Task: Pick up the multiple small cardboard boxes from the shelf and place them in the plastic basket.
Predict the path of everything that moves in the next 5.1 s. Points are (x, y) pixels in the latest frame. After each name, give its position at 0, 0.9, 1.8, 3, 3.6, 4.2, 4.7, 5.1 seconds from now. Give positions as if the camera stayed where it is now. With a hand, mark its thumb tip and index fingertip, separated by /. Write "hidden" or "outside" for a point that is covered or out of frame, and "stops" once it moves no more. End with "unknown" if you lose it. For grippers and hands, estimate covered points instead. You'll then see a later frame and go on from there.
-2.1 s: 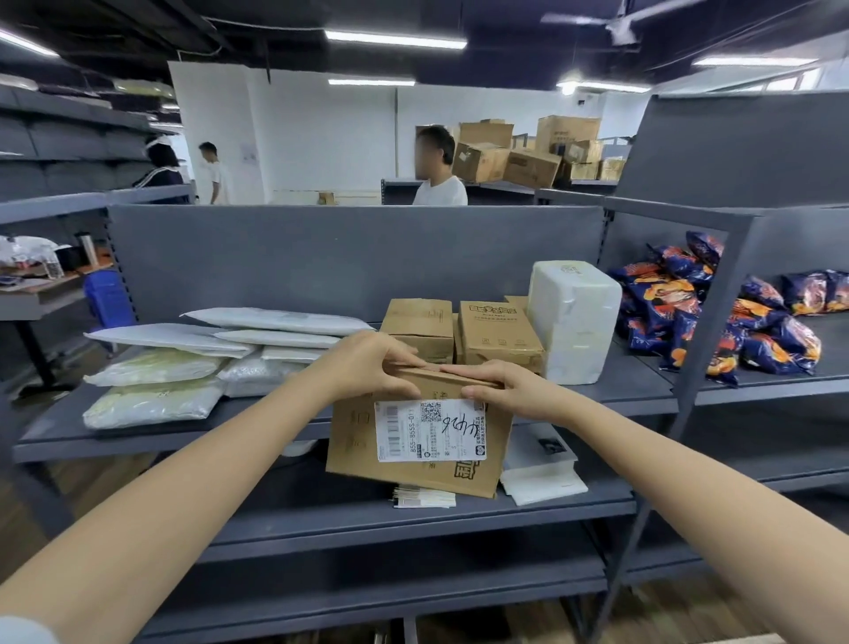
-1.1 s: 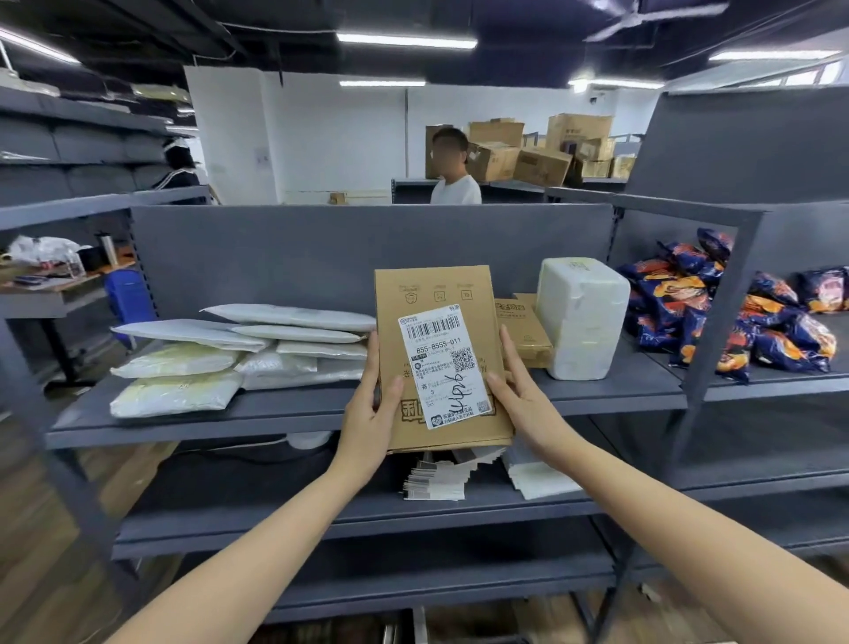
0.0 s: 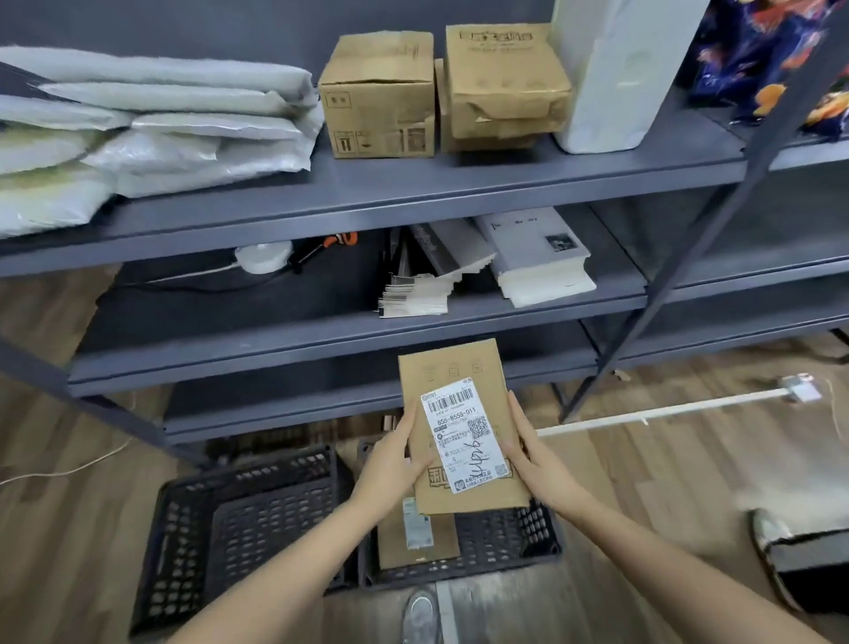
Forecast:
flat cardboard box with handwritten label: (463, 426) (473, 497) stops
left hand: (439, 451)/(417, 392) (462, 515)/(448, 472) (463, 510)/(461, 481) (459, 490)/(451, 468) (464, 518)/(459, 479) (456, 510)/(453, 477) (441, 472)/(436, 443) (438, 432)/(432, 398)
right hand: (497, 427)/(511, 384) (490, 507)/(497, 473) (492, 508)/(498, 472) (487, 495)/(479, 472) (487, 507)/(482, 484) (487, 500)/(480, 475) (470, 475)/(469, 444) (502, 433)/(494, 392)

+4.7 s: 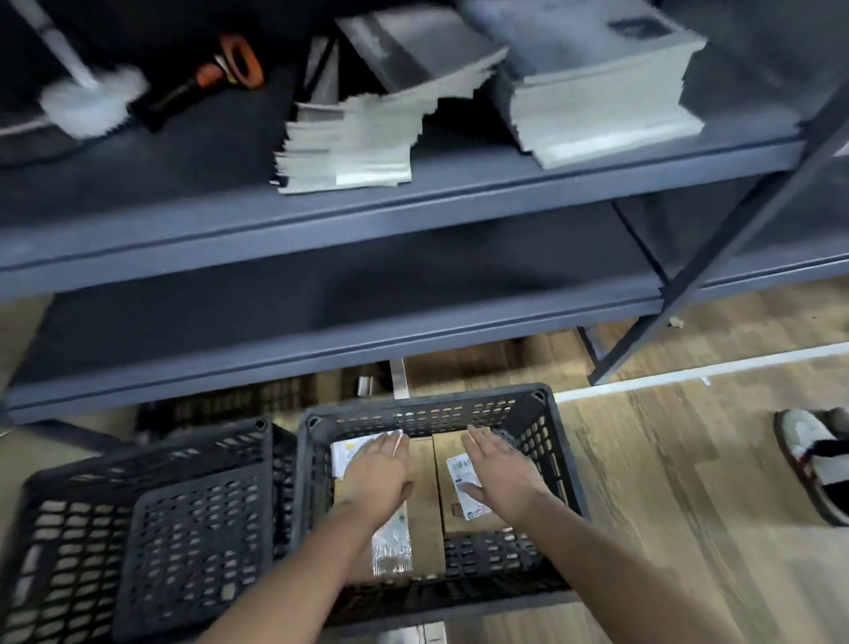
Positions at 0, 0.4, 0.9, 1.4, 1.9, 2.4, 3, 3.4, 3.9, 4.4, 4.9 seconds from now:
left hand: (413, 467)/(406, 419) (354, 417)/(348, 333) unknown
right hand: (462, 473)/(461, 421) (525, 420)/(503, 313) unknown

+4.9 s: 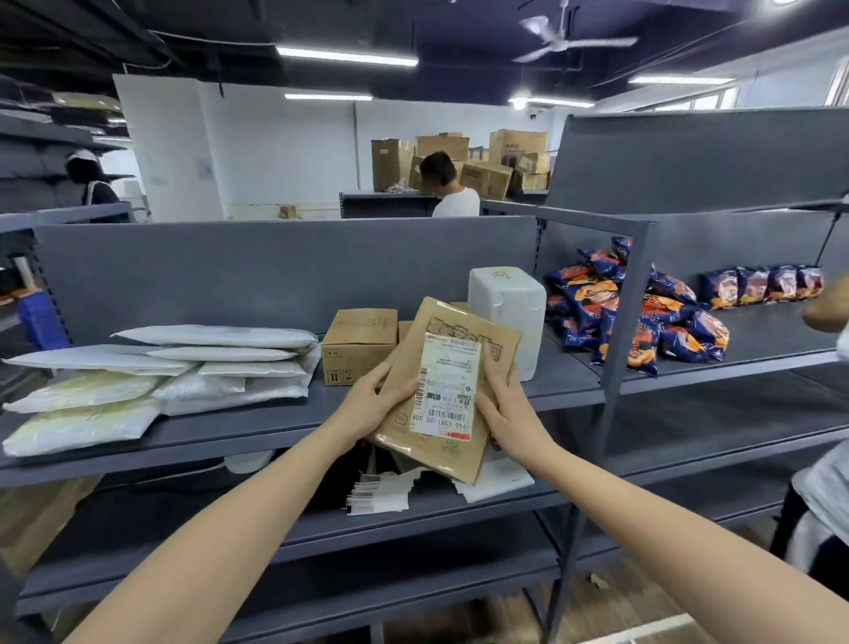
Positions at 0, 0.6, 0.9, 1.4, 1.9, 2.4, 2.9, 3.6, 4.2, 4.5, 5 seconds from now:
taped cardboard box with printed lettering: (444, 388) (441, 475) (441, 424) (425, 482) (444, 578) outside outside outside stops
left hand: (422, 380)/(410, 350) (439, 455)/(433, 393) (424, 406)/(370, 341) (390, 496)/(354, 438) (422, 598)/(395, 529) outside/(395, 635) outside outside outside outside outside
right hand: (470, 385)/(480, 336) (475, 440)/(451, 405) (487, 419)/(484, 380) (464, 496)/(479, 442) (473, 585)/(488, 534) outside outside outside outside outside outside

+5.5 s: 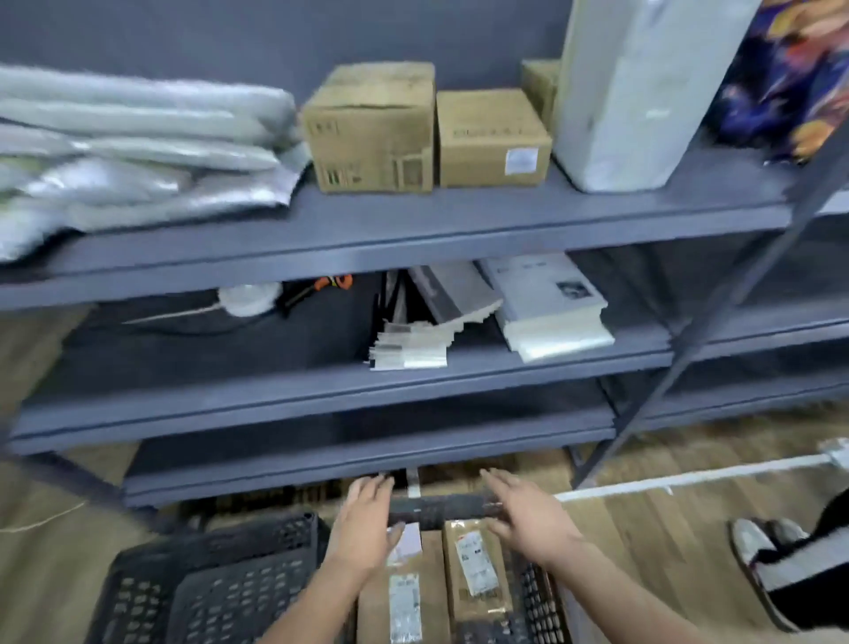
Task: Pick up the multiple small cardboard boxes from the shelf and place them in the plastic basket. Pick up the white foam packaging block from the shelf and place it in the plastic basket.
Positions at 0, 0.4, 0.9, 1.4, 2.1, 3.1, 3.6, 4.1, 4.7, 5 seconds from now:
white foam packaging block: (643, 86) (643, 86) (643, 86) (643, 86) (630, 83) (657, 86) (693, 87) (568, 171) (440, 225) (426, 265)
left hand: (408, 509)/(394, 463) (408, 316)/(395, 255) (412, 151)/(401, 94) (530, 90)/(511, 39) outside outside/(635, 12) outside (520, 97)/outside (258, 76)/(288, 87) (363, 161)/(288, 62)
right hand: (483, 515)/(478, 463) (527, 326)/(536, 261) (520, 178)/(537, 106) (650, 105)/(668, 48) outside outside outside outside/(692, 7) (528, 113)/(466, 32) (406, 64)/(489, 50)

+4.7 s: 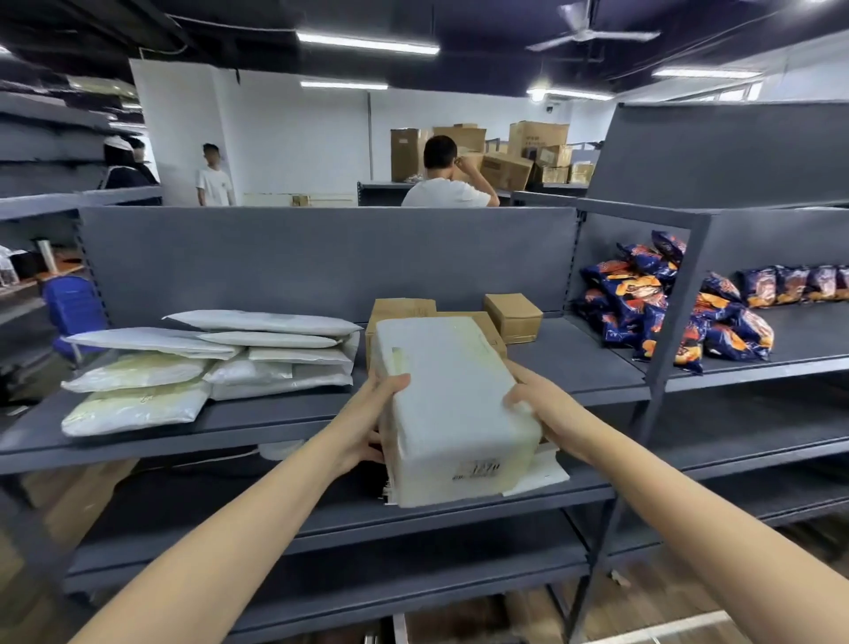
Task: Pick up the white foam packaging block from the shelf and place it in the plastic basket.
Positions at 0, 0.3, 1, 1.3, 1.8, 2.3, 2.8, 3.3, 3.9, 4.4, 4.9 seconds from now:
white foam packaging block: (454, 409) (446, 430) (445, 428) (445, 440) (440, 449) (441, 450) (410, 434) (418, 459) (461, 518) (428, 473) (429, 477)
left hand: (410, 375)/(405, 366) (450, 409)/(412, 364) (412, 388)/(428, 366) (422, 398)/(432, 375) (439, 420)/(416, 366) (401, 445)/(399, 414) (437, 461)/(367, 371) (435, 524)/(420, 405) (409, 589)/(466, 463) (415, 554)/(417, 437) (432, 536)/(428, 409)
right hand: (496, 398)/(473, 359) (457, 374)/(479, 355) (478, 375)/(502, 349) (438, 383)/(497, 351) (447, 399)/(502, 375) (485, 397)/(475, 371) (446, 408)/(486, 350) (456, 400)/(459, 356) (472, 463)/(445, 460) (457, 478)/(454, 388) (475, 517)/(435, 405)

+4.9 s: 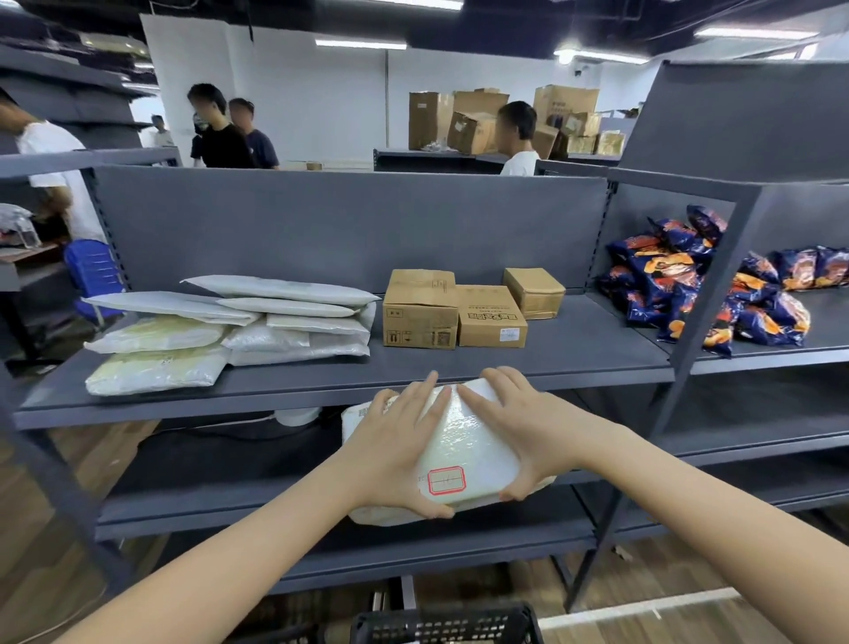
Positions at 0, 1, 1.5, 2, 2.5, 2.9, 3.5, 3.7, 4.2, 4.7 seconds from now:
white foam packaging block: (448, 451) (444, 415) (462, 418) (476, 387) (457, 431) (432, 477) (483, 619) outside outside outside
left hand: (451, 510)/(449, 383) (467, 370)/(375, 394) (471, 357)/(446, 406) (440, 413)/(402, 309) (393, 488)/(399, 371) (376, 544)/(374, 424) outside/(420, 572) outside/(413, 613) outside/(397, 628) outside
right hand: (495, 493)/(457, 379) (425, 533)/(479, 423) (470, 532)/(491, 410) (521, 469)/(536, 346) (514, 510)/(506, 377) (492, 541)/(492, 428) outside/(517, 533) outside/(498, 568) outside/(470, 611) outside

